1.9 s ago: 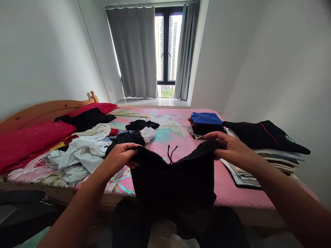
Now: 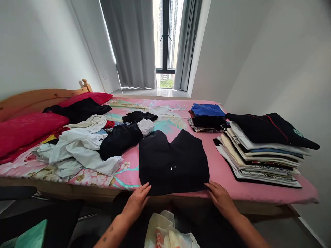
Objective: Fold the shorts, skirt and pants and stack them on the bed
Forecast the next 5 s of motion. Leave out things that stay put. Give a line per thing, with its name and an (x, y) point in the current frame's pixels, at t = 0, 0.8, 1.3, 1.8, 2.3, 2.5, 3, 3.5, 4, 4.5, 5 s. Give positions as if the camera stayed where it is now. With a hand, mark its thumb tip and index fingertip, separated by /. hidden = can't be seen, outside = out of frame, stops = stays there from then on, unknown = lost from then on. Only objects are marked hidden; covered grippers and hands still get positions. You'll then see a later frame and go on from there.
black drawstring shorts: (173, 164) (173, 166) (174, 159) (179, 153) (178, 176) (174, 185) (172, 180) (171, 181) (178, 193) (177, 206) (174, 181)
left hand: (148, 195)/(153, 185) (143, 196)/(151, 190) (148, 181)/(150, 175) (126, 148)/(130, 146) (144, 134)/(142, 137) (153, 151)/(152, 152) (167, 177)/(170, 179) (175, 189)/(172, 179) (168, 194)/(172, 184) (151, 192)/(158, 179) (160, 147)/(164, 146)
right hand: (210, 189)/(204, 184) (211, 197)/(205, 188) (209, 180)/(207, 173) (236, 143)/(229, 138) (208, 126)/(208, 131) (195, 144)/(198, 147) (171, 183)/(173, 177) (176, 196)/(172, 181) (195, 184)/(181, 177) (199, 192)/(201, 188) unknown

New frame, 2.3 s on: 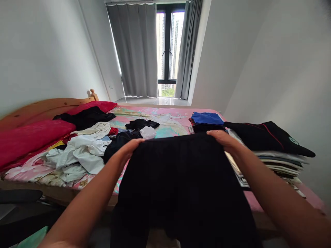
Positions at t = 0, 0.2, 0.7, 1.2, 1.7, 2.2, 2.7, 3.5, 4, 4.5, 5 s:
black drawstring shorts: (178, 180) (176, 191) (173, 186) (172, 186) (179, 198) (178, 207) (175, 183) (182, 168) (185, 173) (196, 187) (201, 192)
left hand: (148, 140)/(146, 143) (156, 157)/(154, 158) (169, 182)/(172, 185) (176, 193)/(174, 184) (170, 198)/(174, 189) (154, 193)/(160, 181) (162, 152)/(166, 152) (186, 202)/(194, 193) (191, 216)/(201, 208) (168, 177)/(165, 176) (166, 161)/(164, 164)
right hand: (207, 134)/(206, 138) (196, 151)/(198, 154) (172, 188)/(174, 183) (177, 201)/(173, 186) (195, 190)/(182, 182) (198, 193)/(199, 190) unknown

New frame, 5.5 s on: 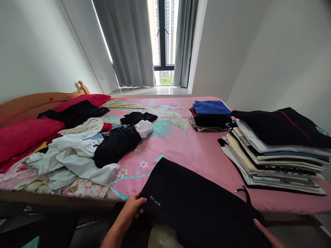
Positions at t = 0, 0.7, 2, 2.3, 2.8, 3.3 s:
black drawstring shorts: (199, 207) (183, 160) (180, 179) stops
left hand: (147, 199)/(146, 198) (134, 168)/(132, 164) (160, 171)/(160, 164) (159, 181)/(163, 178) (179, 178)/(173, 164) (150, 153)/(149, 146)
right hand: (254, 219)/(247, 212) (222, 158)/(217, 158) (214, 172)/(213, 171) stops

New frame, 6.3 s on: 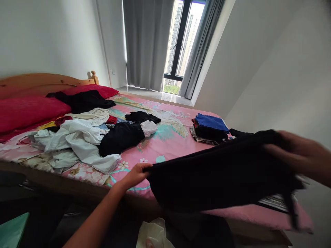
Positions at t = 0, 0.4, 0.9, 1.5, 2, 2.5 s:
black drawstring shorts: (222, 176) (185, 153) (178, 176) (172, 176) (173, 175) (160, 173)
left hand: (152, 172)/(155, 170) (134, 160)/(141, 157) (137, 183)/(146, 180) (191, 177)/(191, 167) (196, 178)/(195, 168) (151, 201)/(151, 199)

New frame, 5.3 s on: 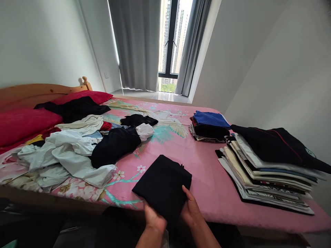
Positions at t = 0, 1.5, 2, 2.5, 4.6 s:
black drawstring shorts: (164, 186) (213, 108) (210, 115) (211, 118) (211, 118)
black garment with white stripe: (116, 145) (116, 145) (116, 145) (116, 145) (174, 172)
right hand: (182, 185)/(173, 183) (220, 109)/(218, 106) (213, 116)/(213, 115) (175, 153)/(175, 152) unknown

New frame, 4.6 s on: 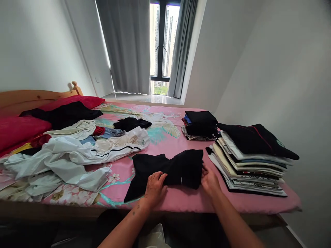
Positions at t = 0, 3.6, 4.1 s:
black garment with white stripe: (168, 171) (186, 204) (196, 206)
tall stack of folded clothes: (253, 157) (289, 150) hidden
left hand: (164, 185)/(167, 175) (209, 240)/(211, 231) (224, 247)/outside

